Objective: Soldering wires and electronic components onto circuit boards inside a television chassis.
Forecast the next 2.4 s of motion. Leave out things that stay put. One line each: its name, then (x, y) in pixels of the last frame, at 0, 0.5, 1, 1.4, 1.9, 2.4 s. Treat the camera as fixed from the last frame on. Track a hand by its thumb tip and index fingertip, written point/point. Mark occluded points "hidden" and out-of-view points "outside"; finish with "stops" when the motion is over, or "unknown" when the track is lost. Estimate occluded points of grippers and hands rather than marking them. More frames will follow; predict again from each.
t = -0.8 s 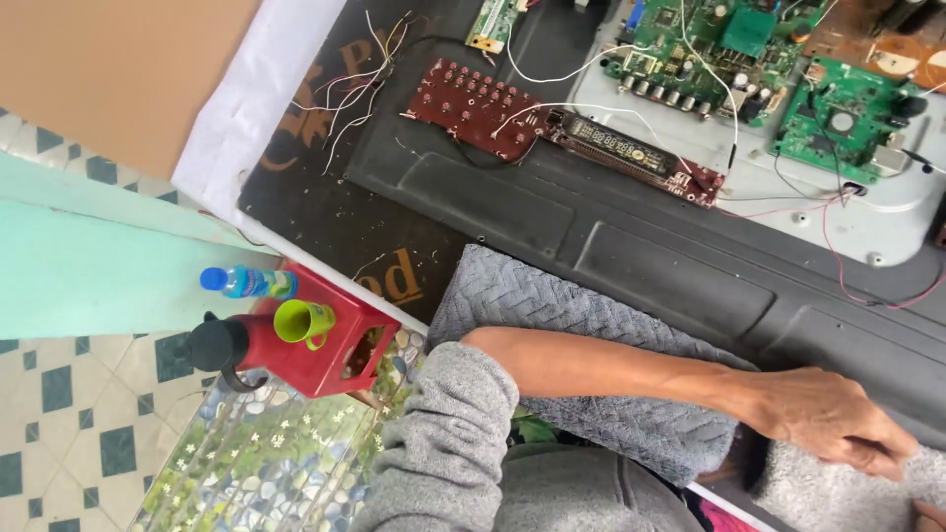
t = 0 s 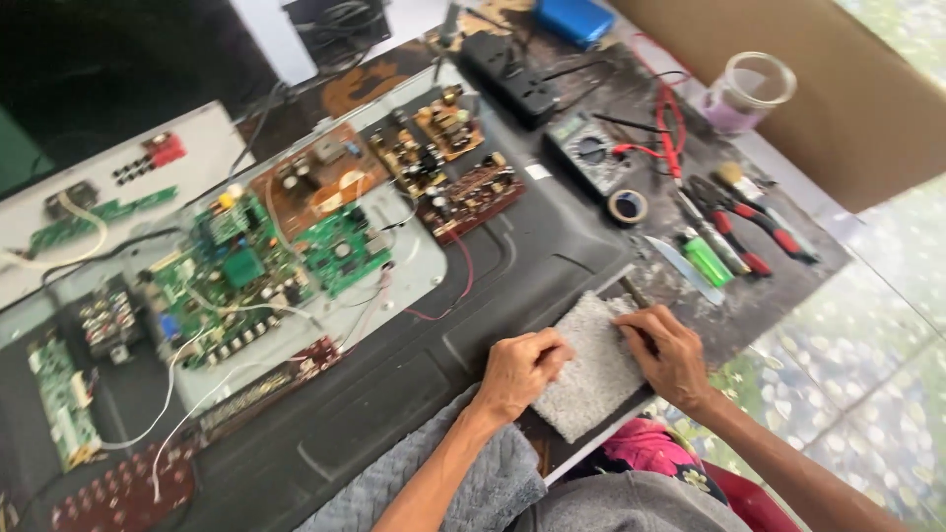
right hand: (626, 327)/(617, 323) (623, 321)/(616, 318) (623, 322)/(617, 319) (616, 264)/(610, 260) (534, 164)/(532, 163) (493, 115)/(490, 114)

